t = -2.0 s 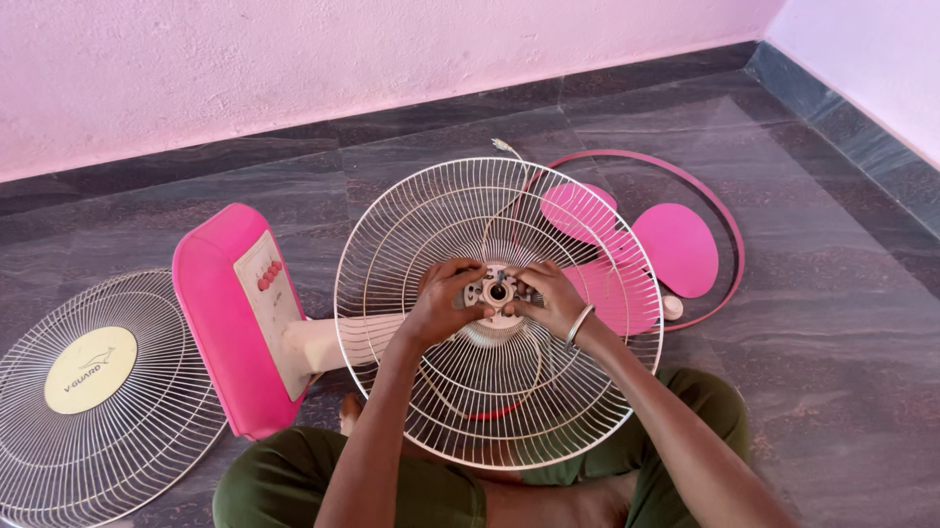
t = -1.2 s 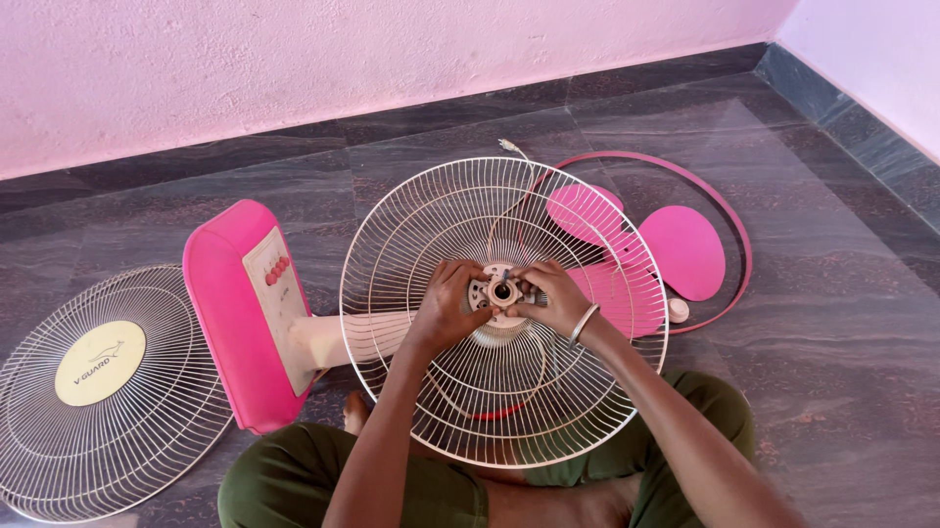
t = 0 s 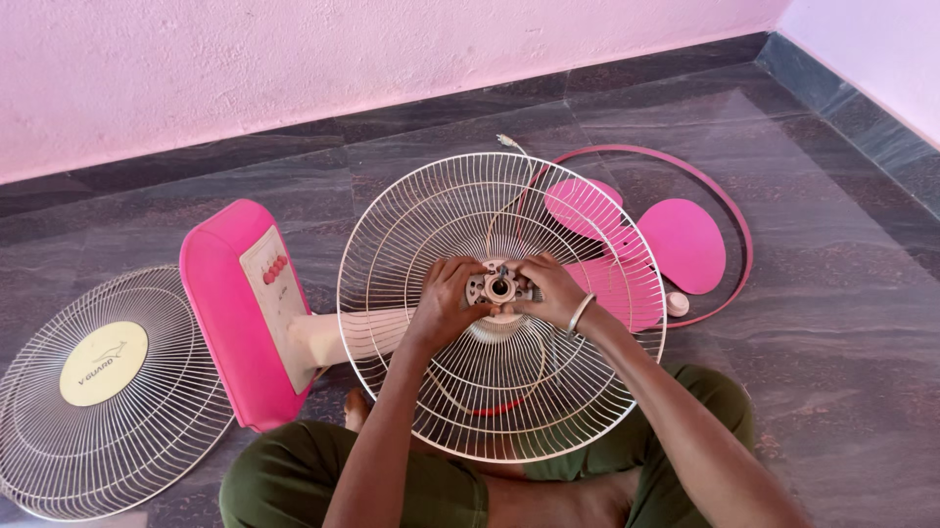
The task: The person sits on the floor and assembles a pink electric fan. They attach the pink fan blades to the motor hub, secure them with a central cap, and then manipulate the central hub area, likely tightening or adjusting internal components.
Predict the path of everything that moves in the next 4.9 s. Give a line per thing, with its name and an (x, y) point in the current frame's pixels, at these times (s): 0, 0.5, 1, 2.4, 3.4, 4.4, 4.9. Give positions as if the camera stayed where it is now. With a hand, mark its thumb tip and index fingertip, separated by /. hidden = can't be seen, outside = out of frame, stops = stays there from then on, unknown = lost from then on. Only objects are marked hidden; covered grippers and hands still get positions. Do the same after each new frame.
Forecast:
left hand: (498, 316)/(484, 270) (485, 306)/(481, 269) (486, 298)/(486, 269) (487, 304)/(486, 268) (485, 292)/(486, 263) (495, 303)/(476, 256) (485, 297)/(482, 258)

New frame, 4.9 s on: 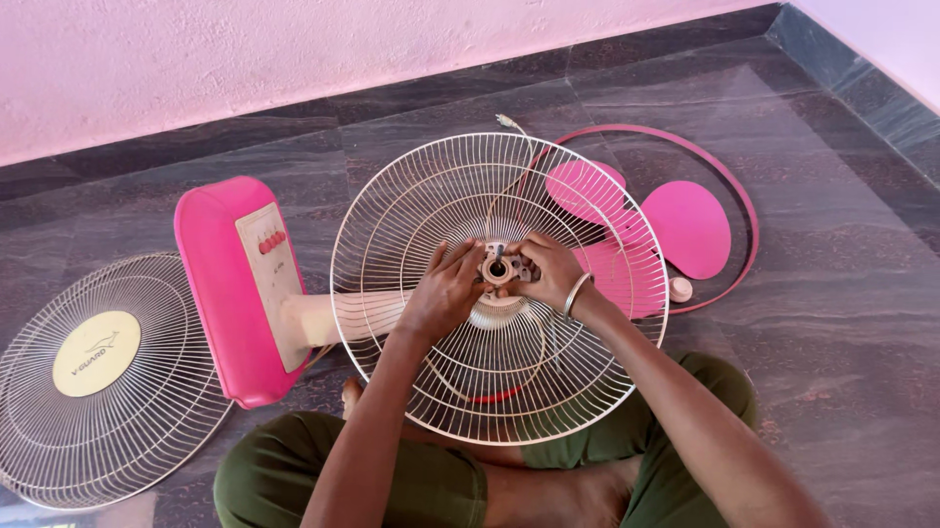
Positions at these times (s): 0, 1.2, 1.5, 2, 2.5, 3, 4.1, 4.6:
right hand: (502, 295)/(513, 254) (493, 295)/(528, 267) (493, 294)/(525, 266) (490, 298)/(526, 269) (507, 296)/(510, 256) (505, 298)/(504, 264) (502, 294)/(507, 253) (500, 296)/(510, 258)

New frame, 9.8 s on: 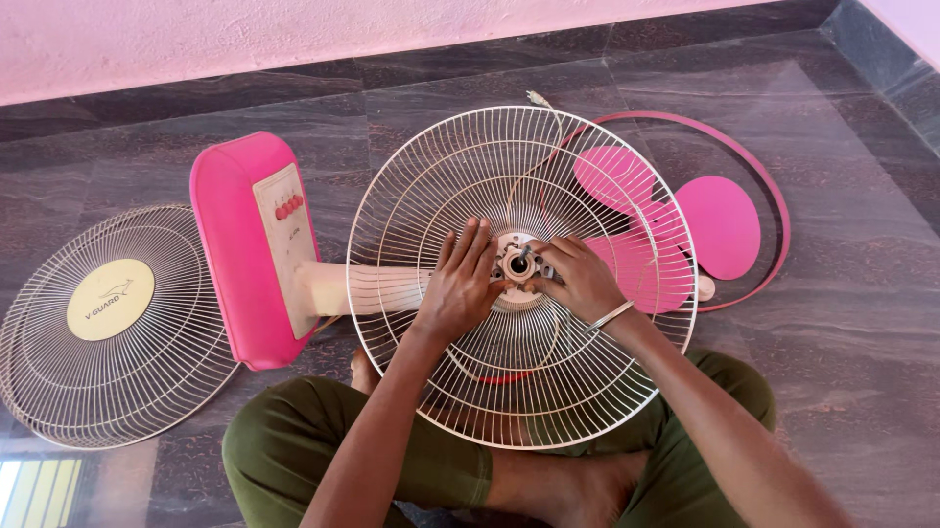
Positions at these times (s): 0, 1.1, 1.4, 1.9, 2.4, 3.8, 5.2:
right hand: (527, 290)/(534, 248) (520, 290)/(539, 253) (519, 290)/(538, 253) (520, 298)/(540, 254) (521, 301)/(536, 254) (515, 294)/(530, 246) (531, 268)/(531, 251)

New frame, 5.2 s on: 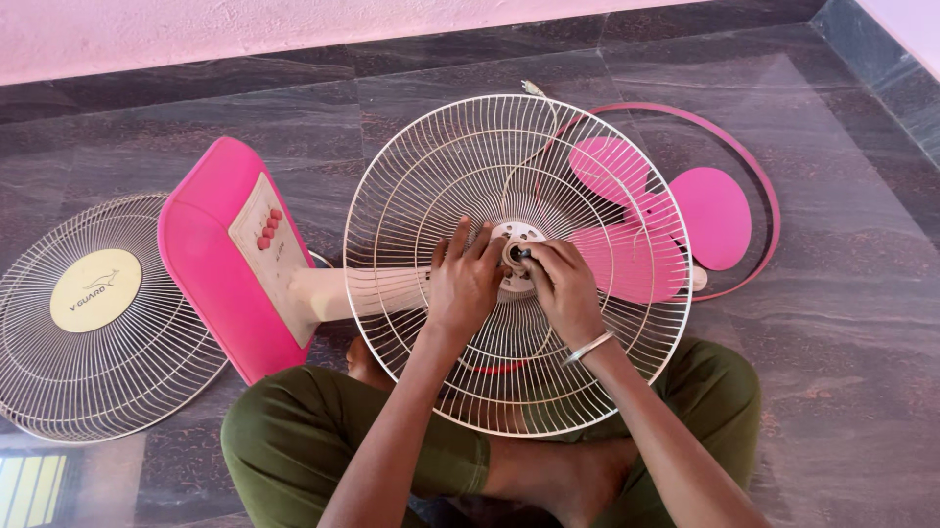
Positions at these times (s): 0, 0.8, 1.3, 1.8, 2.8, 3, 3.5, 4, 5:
pink table fan body with white rear grille: (399, 287) (398, 289) (396, 292) (399, 295) (366, 311) stops
pink three-blade fan propeller: (655, 214) (655, 214) (655, 214) (655, 214) (655, 214) (655, 214) (655, 214) (655, 214) (644, 199)
left hand: (504, 268)/(500, 237) (494, 260)/(505, 245) (508, 275)/(505, 247) (519, 279)/(513, 251) (726, 268)/(734, 256) (728, 257)/(724, 255) (700, 277)/(697, 272) (700, 284)/(692, 271) (660, 254)/(653, 258)
right hand: (527, 265)/(528, 248) (528, 265)/(526, 247) (534, 275)/(529, 252) (533, 279)/(536, 252) (727, 265)/(728, 253) (703, 266)/(701, 266) (672, 265)/(670, 264) (667, 269)/(663, 266) (731, 245)/(742, 251)

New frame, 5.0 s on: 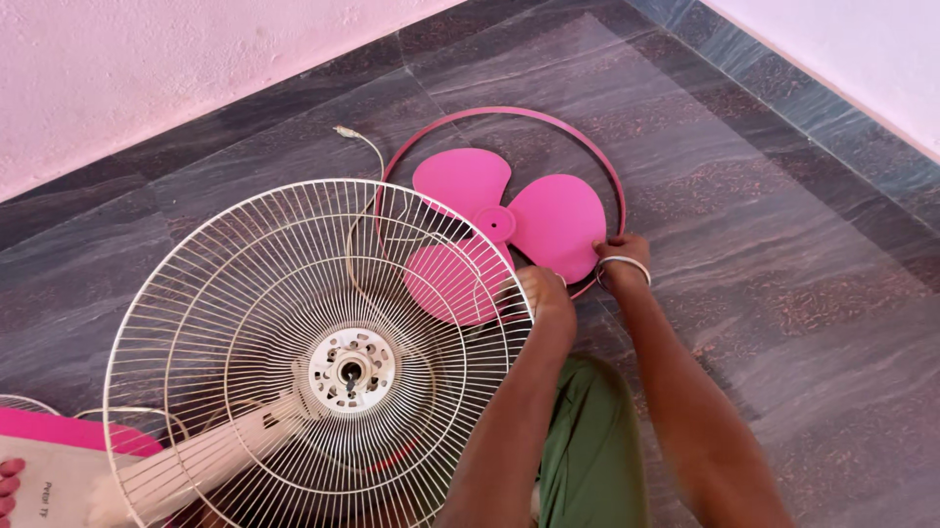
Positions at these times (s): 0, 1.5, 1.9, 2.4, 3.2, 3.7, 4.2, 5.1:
pink three-blade fan propeller: (495, 224) (545, 160) (451, 218) (332, 369) (317, 431) (315, 433) (318, 423) (326, 425)
left hand: (525, 281)/(520, 286) (556, 252)/(539, 239) (442, 352)/(435, 347) outside/(332, 498) outside outside outside outside
right hand: (596, 244)/(608, 246) (680, 222)/(677, 221) (620, 268)/(619, 267) (546, 395)/(537, 376) (523, 437)/(516, 422) stops

